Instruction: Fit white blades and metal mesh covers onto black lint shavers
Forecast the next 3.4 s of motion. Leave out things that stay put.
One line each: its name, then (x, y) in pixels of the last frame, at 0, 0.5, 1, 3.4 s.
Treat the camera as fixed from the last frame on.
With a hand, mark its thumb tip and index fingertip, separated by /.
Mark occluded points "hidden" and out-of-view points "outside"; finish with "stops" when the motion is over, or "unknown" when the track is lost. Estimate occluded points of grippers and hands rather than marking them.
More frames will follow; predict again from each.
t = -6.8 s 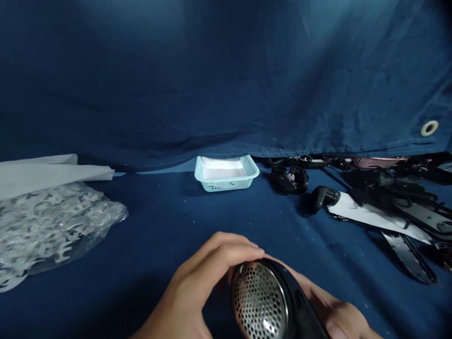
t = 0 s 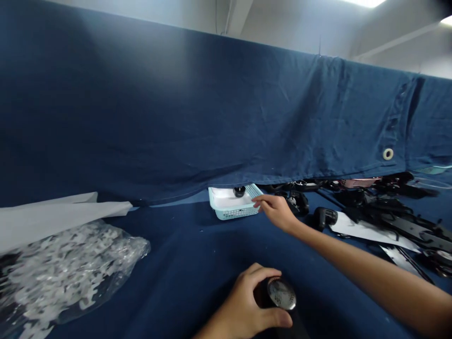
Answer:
black lint shaver with metal mesh cover: (281, 306) (278, 293) (281, 299) hidden
black lint shaver body with open head: (239, 191) (237, 192) (248, 199) (215, 279)
left hand: (300, 337)/(284, 275) (279, 297)/(275, 273) (238, 241)/(258, 250) unknown
right hand: (253, 205)/(252, 202) (237, 197)/(238, 192) (269, 206)/(267, 204) unknown

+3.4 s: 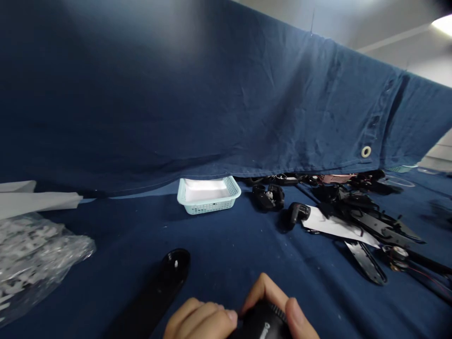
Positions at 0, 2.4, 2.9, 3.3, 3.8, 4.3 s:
black lint shaver with metal mesh cover: hidden (211, 290) (217, 297) (217, 296) (215, 309) (200, 335)

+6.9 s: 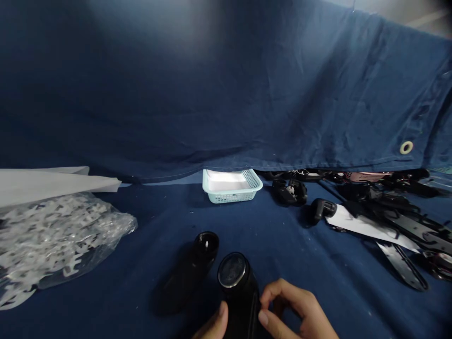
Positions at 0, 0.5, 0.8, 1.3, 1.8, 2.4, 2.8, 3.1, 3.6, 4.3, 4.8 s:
black lint shaver with metal mesh cover: hidden (235, 302) (231, 301) (223, 282) (218, 250) (221, 249) (220, 250) (218, 248) (220, 249) (222, 252) (221, 254)
right hand: (257, 311)/(261, 311) (253, 310)/(257, 313) (249, 311)/(251, 318) (248, 272)/(241, 268) (242, 233)/(233, 229) (244, 232)/(237, 224) (243, 234)/(240, 227) (242, 238)/(238, 229) (246, 236)/(240, 227) (244, 237)/(241, 230) (244, 227)/(242, 211)

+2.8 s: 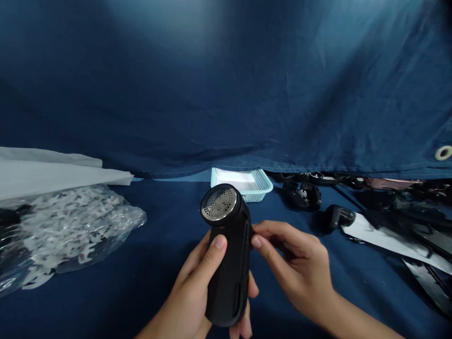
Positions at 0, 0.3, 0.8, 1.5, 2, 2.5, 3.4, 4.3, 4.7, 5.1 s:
black lint shaver with metal mesh cover: (228, 256) (226, 254) (228, 255) (230, 258) (228, 259) (231, 262) (234, 266) (242, 245) (241, 246) (246, 249)
left hand: (223, 235)/(243, 240) (222, 231)/(242, 245) (225, 234)/(246, 239) (230, 237)/(246, 237) (222, 244)/(235, 307) (226, 247)/(252, 278) (229, 247)/(254, 289) (251, 274)/(238, 231) (255, 278)/(239, 240) (261, 285)/(245, 250)
right hand: (253, 241)/(250, 234) (252, 245)/(248, 236) (257, 243)/(250, 233) (254, 244)/(251, 236) (254, 234)/(253, 216) (249, 247)/(235, 217) (256, 259)/(236, 218) (254, 246)/(255, 198) (249, 243)/(251, 204) (259, 247)/(255, 209)

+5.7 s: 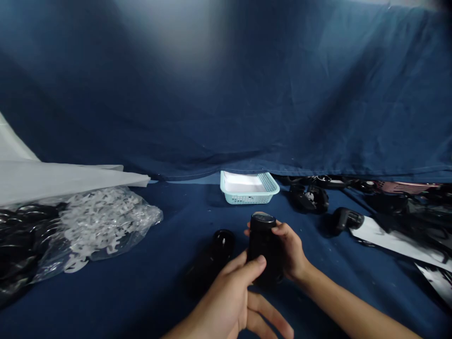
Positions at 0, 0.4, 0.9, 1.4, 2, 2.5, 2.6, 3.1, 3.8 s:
black lint shaver with metal mesh cover: (264, 248) (267, 248) (266, 250) (263, 248) (253, 267) (268, 274) (268, 266) (273, 260) (270, 259)
left hand: (259, 253)/(268, 254) (253, 250)/(285, 267) (253, 253)/(284, 271) (247, 251)/(280, 274) (232, 237)/(266, 259) (241, 245)/(308, 282) (238, 247)/(317, 288) (236, 248)/(319, 295) (235, 243)/(319, 283)
right hand: (272, 229)/(259, 219) (272, 227)/(255, 224) (270, 229)/(253, 232) (268, 228)/(252, 233) (268, 275)/(256, 224) (270, 228)/(257, 206) (272, 221)/(255, 210) (277, 220)/(258, 216) (278, 221)/(258, 218)

